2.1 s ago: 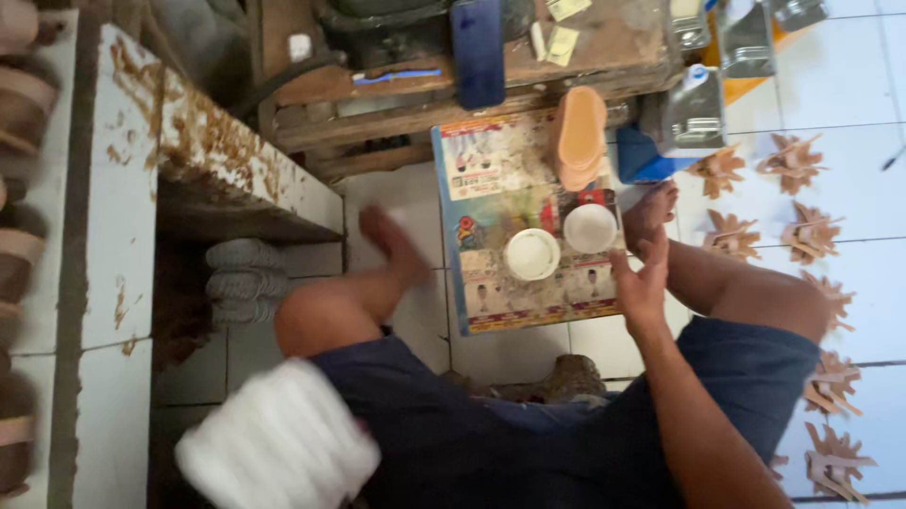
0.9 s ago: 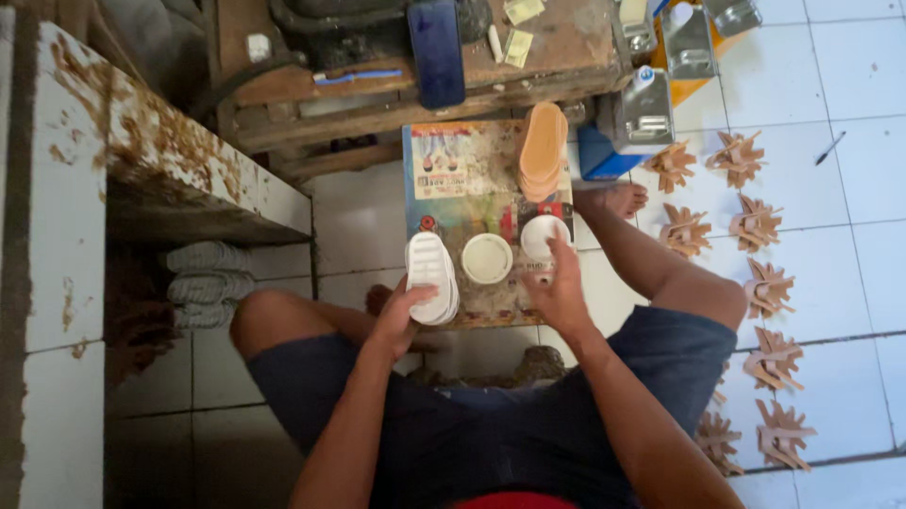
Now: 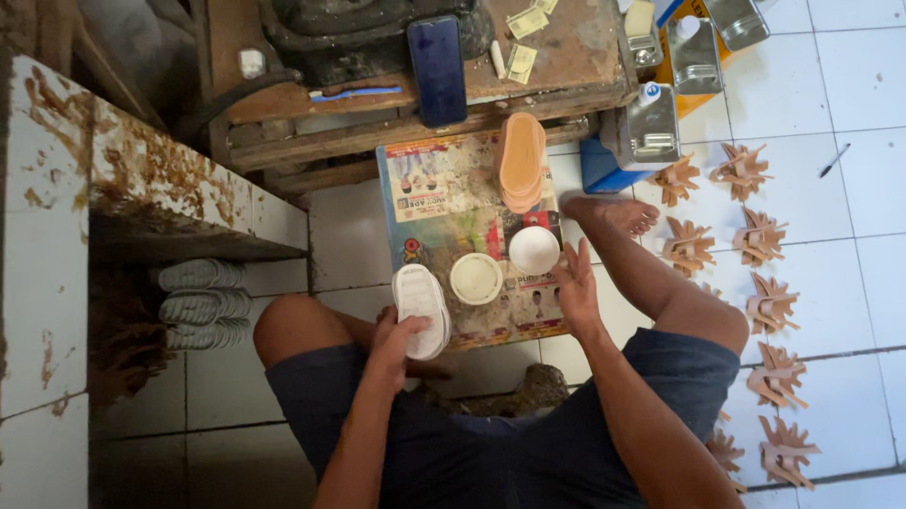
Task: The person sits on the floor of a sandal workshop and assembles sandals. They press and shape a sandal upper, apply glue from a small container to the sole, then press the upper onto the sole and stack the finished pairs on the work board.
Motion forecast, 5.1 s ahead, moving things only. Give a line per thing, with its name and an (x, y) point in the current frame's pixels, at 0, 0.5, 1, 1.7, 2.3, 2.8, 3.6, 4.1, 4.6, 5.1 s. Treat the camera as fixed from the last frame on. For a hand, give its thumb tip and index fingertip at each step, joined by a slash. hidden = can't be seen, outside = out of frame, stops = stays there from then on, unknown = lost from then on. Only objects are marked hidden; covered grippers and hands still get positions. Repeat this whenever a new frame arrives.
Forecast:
stack of white soles: (422, 311) (426, 310) (432, 310) (420, 289) stops
tan strapped sandal upper on a last: hidden hidden hidden outside outside (404, 400) (454, 391) (439, 397) (456, 398) (439, 384)
left hand: (425, 322)/(424, 302) (418, 305)/(375, 275) (431, 312)/(409, 270) (330, 362)/(305, 340) outside (364, 464)/(405, 335) (438, 370)/(467, 333) (412, 375)/(446, 339) (430, 368)/(472, 353) (436, 370)/(438, 324)
right hand: (554, 261)/(582, 227) (519, 295)/(529, 262) (517, 292)/(506, 271) (486, 280)/(489, 247) (495, 283)/(498, 246) (495, 364)/(510, 283) (500, 395)/(469, 318) (532, 372)/(509, 296) (501, 419)/(467, 308) (509, 430)/(463, 387)

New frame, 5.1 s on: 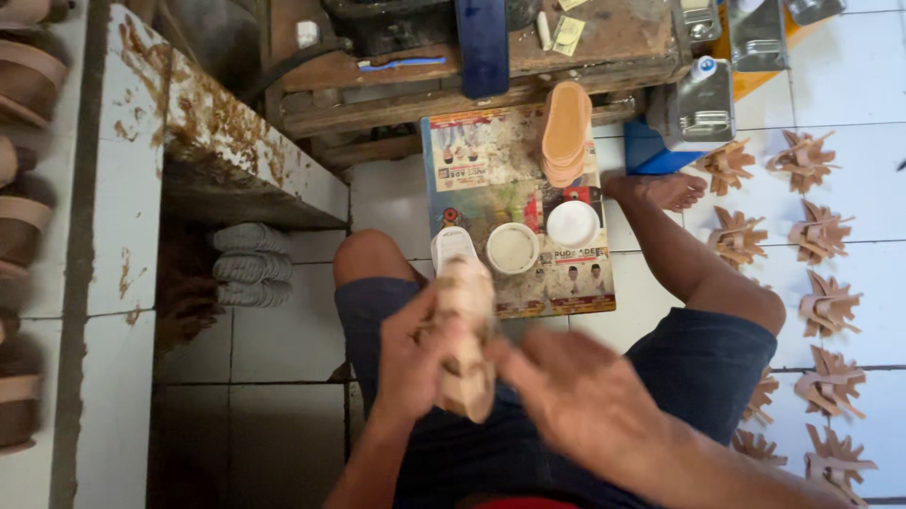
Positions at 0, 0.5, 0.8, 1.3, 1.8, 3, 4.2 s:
tan strapped sandal upper on a last: (464, 336) (495, 343) (491, 352) (450, 319) (302, 380) outside hidden
left hand: (462, 319)/(467, 279) (458, 317)/(500, 285) (443, 324)/(504, 290) (416, 313)/(449, 276) (196, 441)/(261, 326) (293, 398)/(255, 387) (426, 304)/(435, 291)
right hand: (531, 383)/(488, 334) (570, 320)/(490, 271) (577, 319)/(488, 292) (483, 387)/(473, 339) (366, 447)/(405, 295) (371, 324)/(357, 265) (519, 294)/(523, 249)

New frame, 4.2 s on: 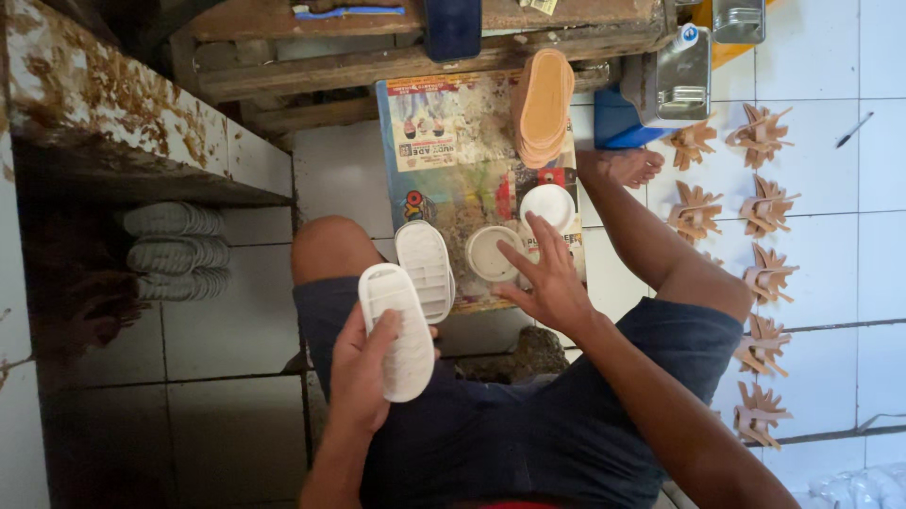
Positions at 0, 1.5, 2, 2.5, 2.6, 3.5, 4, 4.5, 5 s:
white ribbed sole: (396, 332) (546, 350) (612, 329) (392, 289) (366, 299) (526, 385) (581, 347) (620, 318) (660, 341)
left hand: (395, 317)/(404, 299) (547, 378)/(548, 316) (601, 360)/(581, 300) (383, 256)/(359, 232) (359, 298)/(353, 262) (526, 411)/(534, 324) (567, 387)/(571, 299) (631, 366)/(617, 284) (597, 384)/(619, 273)
right hand: (495, 292)/(500, 243) (600, 448)/(578, 344) (613, 437)/(622, 338) (509, 305)/(511, 264) (497, 285)/(501, 242) outside/(557, 389) (610, 472)/(594, 358) (602, 466)/(615, 358) (620, 490)/(581, 370)

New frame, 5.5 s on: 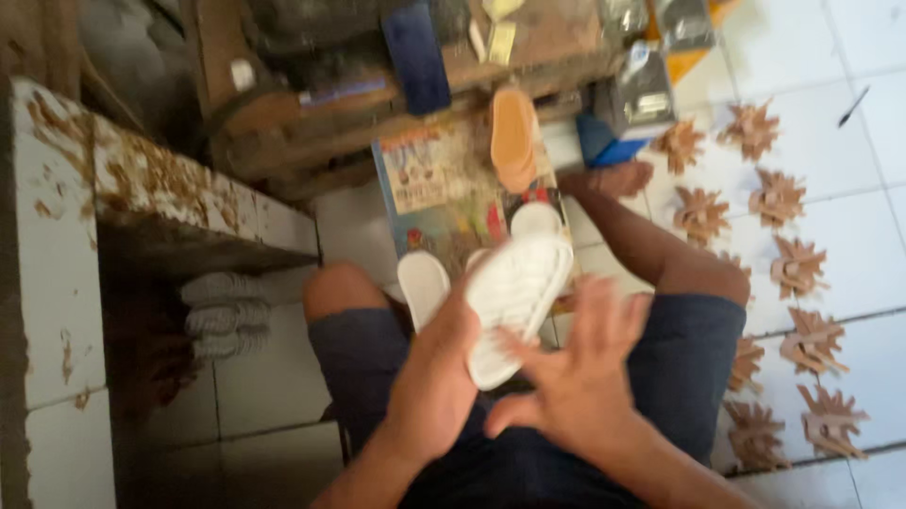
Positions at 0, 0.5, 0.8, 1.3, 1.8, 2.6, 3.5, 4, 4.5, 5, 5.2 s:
white ribbed sole: (517, 307) (509, 319) (504, 338) (427, 210) (422, 201) stops
left hand: (475, 310)/(519, 255) (457, 332)/(491, 268) (462, 347)/(492, 297) (411, 197)/(421, 194) (386, 162)/(392, 183) (441, 57)/(372, 44) (285, 230)/(307, 255) (277, 229)/(296, 252) (290, 219)/(302, 247) (338, 222)/(331, 220) (420, 286)/(402, 238)
right hand: (485, 413)/(507, 297) (504, 422)/(531, 314) (494, 405)/(498, 297) (528, 336)/(540, 281) (541, 314)/(562, 268) (543, 310)/(573, 267) (446, 67)/outside (442, 69)/(476, 9) (437, 65)/(474, 3) (469, 81)/(501, 27) (491, 219)/(495, 188)

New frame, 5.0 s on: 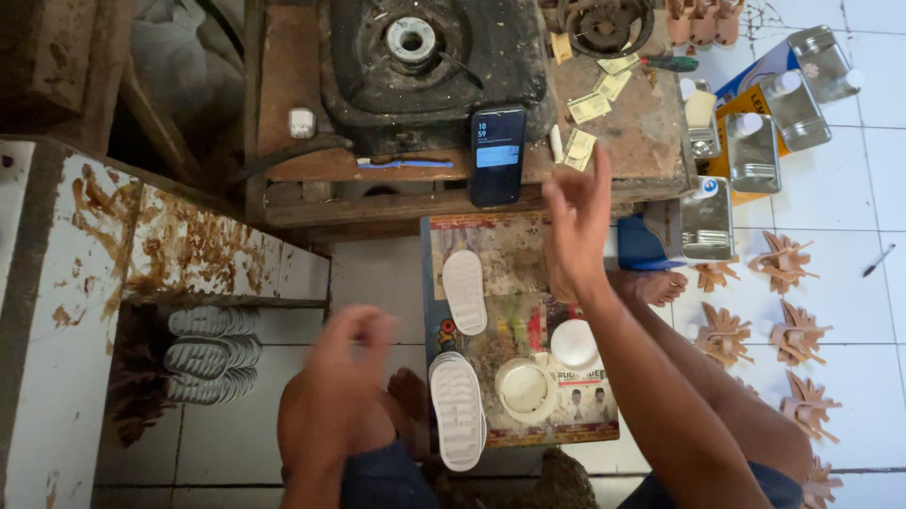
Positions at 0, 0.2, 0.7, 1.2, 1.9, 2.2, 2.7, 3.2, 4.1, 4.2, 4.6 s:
white ribbed sole: hidden (459, 411) (465, 421) (465, 476) outside outside (597, 508) (460, 499) outside outside outside
left hand: (384, 323)/(374, 316) (450, 396)/(441, 337) (455, 405)/(452, 375) (462, 474)/(465, 418) outside outside outside/(547, 455) (460, 496)/(460, 444) outside outside outside
right hand: (550, 192)/(597, 148) (542, 340)/(554, 309) (524, 422)/(528, 385) (535, 430)/(542, 404) outside outside outside/(556, 508) (541, 440)/(548, 416) outside outside outside

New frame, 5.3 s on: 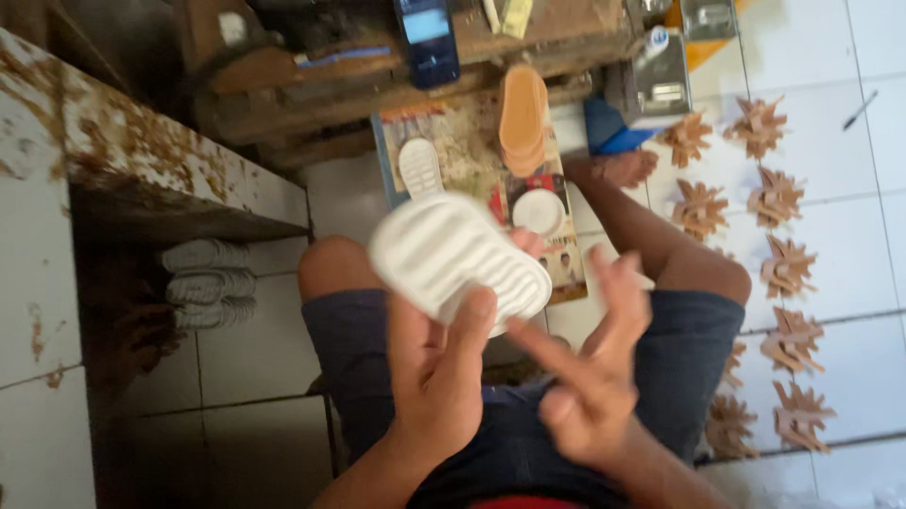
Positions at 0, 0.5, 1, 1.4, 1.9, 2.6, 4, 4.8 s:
white ribbed sole: (462, 264) (506, 274) (523, 279) (529, 323) (476, 240) (455, 169) (443, 160) (443, 160)
white ribbed sole: hidden hidden hidden hidden hidden (430, 284) (430, 295) (501, 351)
left hand: (477, 300)/(466, 234) (477, 259)/(521, 210) (481, 268)/(516, 221) (494, 337)/(507, 279) (440, 223)/(483, 209) (410, 177)/(404, 169) (424, 282)/(419, 254) (502, 362)/(507, 320)
right hand: (558, 400)/(528, 328) (490, 417)/(484, 311) (486, 412)/(496, 297) (526, 388)/(558, 282) (524, 334)/(530, 274) (458, 227)/(472, 150) (491, 294)/(488, 254) (578, 458)/(535, 340)

